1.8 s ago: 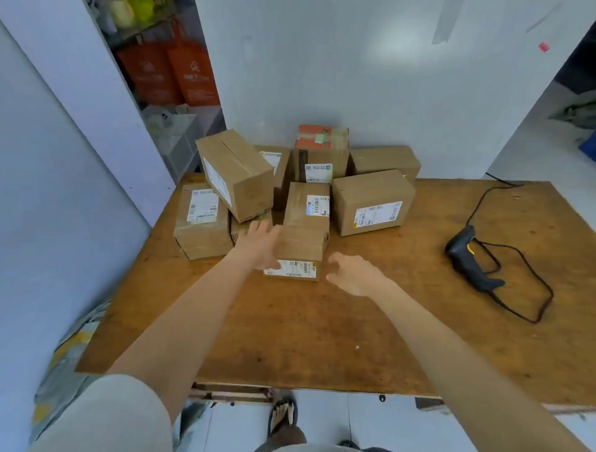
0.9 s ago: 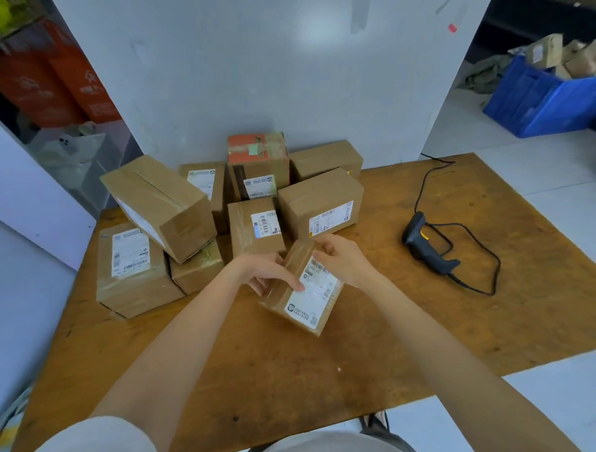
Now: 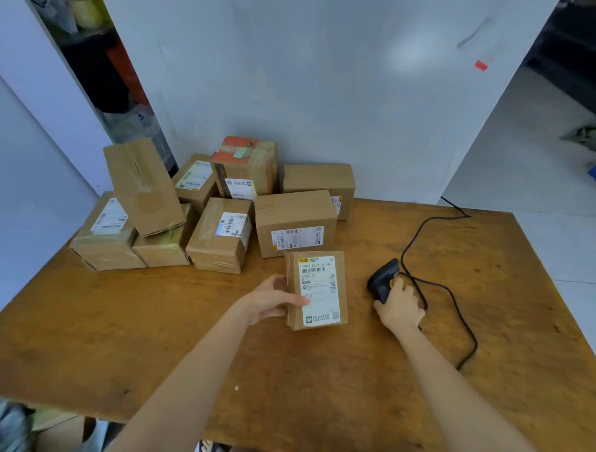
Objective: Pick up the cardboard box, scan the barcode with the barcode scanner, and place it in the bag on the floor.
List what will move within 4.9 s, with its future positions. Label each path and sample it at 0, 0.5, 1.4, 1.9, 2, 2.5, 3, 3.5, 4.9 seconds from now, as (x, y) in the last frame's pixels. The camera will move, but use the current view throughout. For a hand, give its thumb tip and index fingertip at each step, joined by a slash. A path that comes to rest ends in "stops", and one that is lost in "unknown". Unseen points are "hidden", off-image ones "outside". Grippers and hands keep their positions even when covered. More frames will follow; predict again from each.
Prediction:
small cardboard box with yellow-marked label: (317, 290) (323, 292) (338, 295) (321, 298) (319, 299) (286, 307) (79, 374) outside hidden
black corded barcode scanner: (388, 284) (381, 314) (368, 340) (393, 316) (387, 318) (392, 329) stops
left hand: (308, 306)/(289, 280) (318, 310)/(296, 284) (331, 319)/(313, 287) (315, 310)/(296, 293) (312, 312)/(294, 294) (277, 306)/(266, 299) (93, 365)/(78, 358) outside (2, 238)/(23, 235)
right hand: (375, 303)/(396, 284) (358, 326)/(358, 322) (347, 351)/(353, 317) (377, 332)/(401, 315) (375, 335)/(398, 318) (315, 317)/(320, 300) (114, 374)/(138, 342) outside (18, 264)/(29, 256)

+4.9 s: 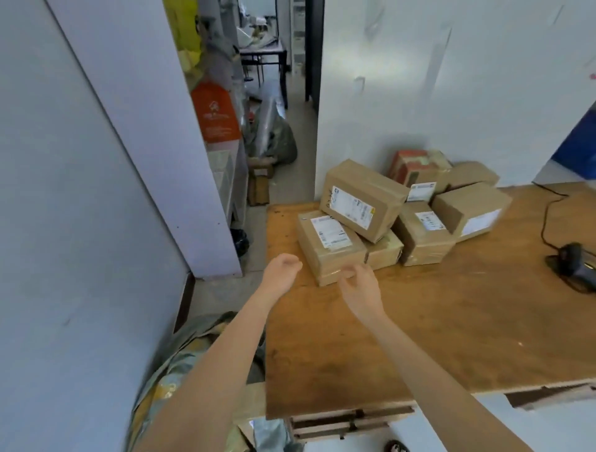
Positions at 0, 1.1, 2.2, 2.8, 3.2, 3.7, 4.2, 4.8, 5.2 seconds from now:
cardboard box with handwritten numbers: (363, 199) (372, 197) (522, 261) (581, 256) (584, 253) (593, 245) outside outside outside
black corded barcode scanner: (575, 265) (575, 265) (575, 265) (575, 265) (575, 271) outside outside (576, 275) (593, 286)
left hand: (299, 260)/(299, 258) (352, 193)/(332, 173) (519, 263)/(477, 284) (579, 265)/(521, 254) (591, 263)/(507, 254) (594, 257)/(508, 248) (592, 262)/(512, 249) (570, 265)/(516, 258) (568, 259)/(522, 257)
right hand: (341, 276)/(340, 269) (394, 214)/(406, 203) (532, 211)/(531, 206) outside/(588, 203) (587, 287)/(586, 267) outside outside (585, 285)/(590, 272) outside/(588, 250)

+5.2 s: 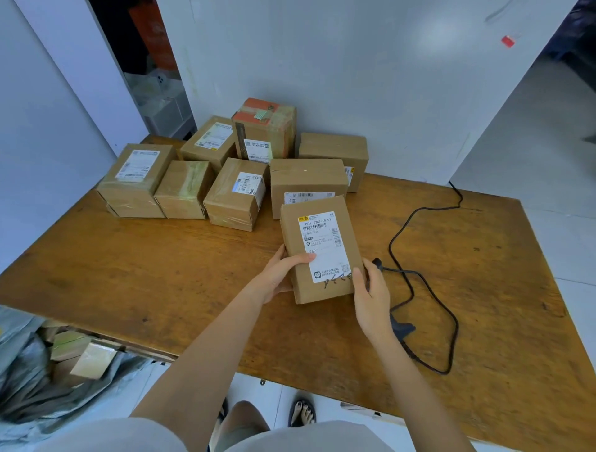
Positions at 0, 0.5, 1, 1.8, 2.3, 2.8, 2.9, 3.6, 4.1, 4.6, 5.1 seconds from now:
cardboard box with handwritten numbers: (322, 250) (193, 265) outside outside outside hidden hidden hidden hidden hidden hidden
taped cardboard box with large white label: (136, 180) (136, 180) (136, 180) (136, 180) (136, 180) (136, 180) (136, 180) (140, 176) (111, 217) (208, 294) (295, 300)
left hand: (316, 257)/(300, 244) (202, 251)/(198, 256) outside outside outside (22, 214)/(38, 204) (41, 211)/(54, 201) (102, 192)/(109, 169) (81, 238)/(75, 211) (211, 346)/(205, 317) (287, 299)/(293, 301)
right hand: (356, 269)/(357, 257) (255, 269)/(263, 256) outside outside outside (38, 209)/(60, 202) (68, 207)/(87, 200) (137, 190)/(143, 175) (116, 228)/(117, 208) (246, 312)/(242, 285) (331, 304)/(359, 296)

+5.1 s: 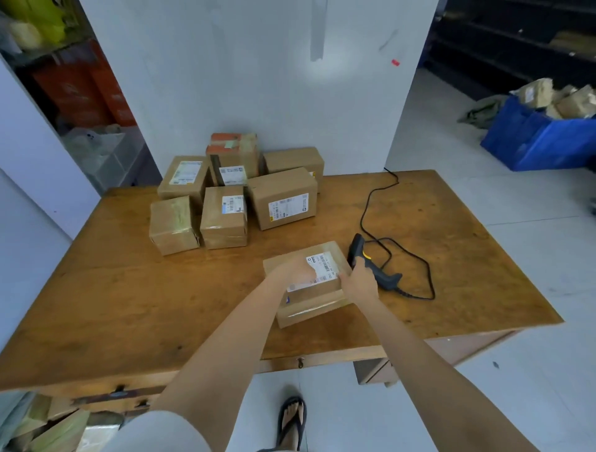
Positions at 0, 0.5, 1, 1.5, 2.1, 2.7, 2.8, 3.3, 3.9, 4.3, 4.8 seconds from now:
taped cardboard box with large white label: (308, 282) (309, 268) (303, 248) (304, 251) (302, 243) (302, 244) (302, 243) (287, 245) (246, 265) (70, 348) outside
black corded barcode scanner: (371, 266) (371, 266) (371, 266) (365, 260) (320, 231) (310, 237) (319, 237) (341, 263) stops
left hand: (309, 275)/(312, 277) (289, 245)/(282, 244) (277, 232)/(267, 232) (281, 237)/(272, 231) (287, 229)/(273, 223) (286, 231)/(272, 222) (285, 230)/(271, 223) (269, 232)/(258, 231) (213, 252)/(219, 267) outside outside
right hand: (341, 271)/(357, 260) (312, 237)/(319, 235) (303, 233)/(316, 215) (355, 275)/(370, 255) (311, 231)/(310, 239) (302, 238)/(301, 238) (306, 239)/(312, 238) (331, 274)/(349, 262) (268, 255)/(265, 251) (39, 357)/(31, 361) outside

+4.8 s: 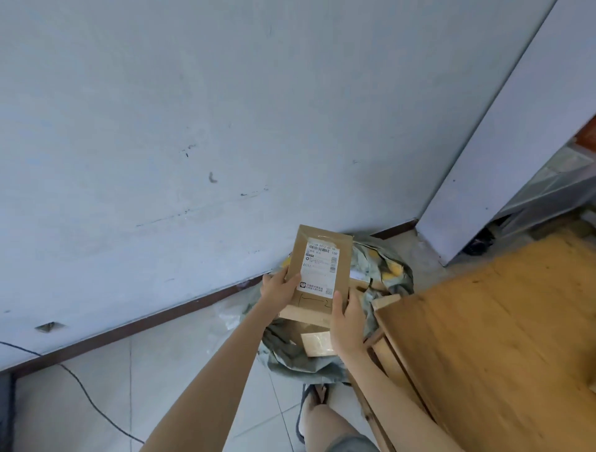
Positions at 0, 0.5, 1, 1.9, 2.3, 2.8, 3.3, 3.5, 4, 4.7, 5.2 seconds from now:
taped cardboard box with large white label: (318, 276) (294, 330) stops
left hand: (297, 274)/(295, 265) (313, 230)/(309, 229) (354, 241)/(347, 247) outside outside outside outside outside outside outside outside
right hand: (336, 292)/(333, 288) (355, 238)/(359, 236) (373, 257)/(379, 255) outside outside outside outside outside outside unknown

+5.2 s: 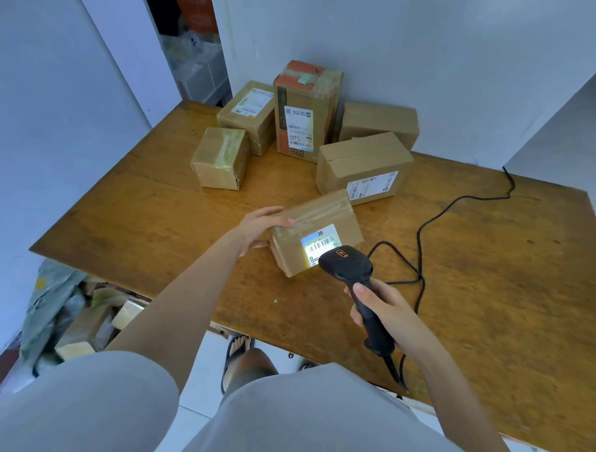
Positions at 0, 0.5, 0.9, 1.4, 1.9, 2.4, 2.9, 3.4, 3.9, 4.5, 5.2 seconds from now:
cardboard box with blue-marked label: (315, 233) (315, 232) (315, 232) (313, 231) (287, 232) (159, 232) outside outside outside hidden hidden
left hand: (296, 224)/(287, 210) (295, 223)/(288, 209) (295, 222)/(289, 209) (291, 222)/(286, 209) (260, 227)/(256, 227) (126, 246)/(140, 250) outside outside outside (51, 162)/(59, 171) (283, 197)/(291, 173)
right hand: (352, 284)/(344, 292) (352, 287)/(344, 290) (349, 288)/(342, 289) (347, 292)/(359, 281) (342, 291)/(367, 263) (161, 271)/(180, 240) outside outside outside (73, 178)/(101, 175) (311, 215)/(326, 216)

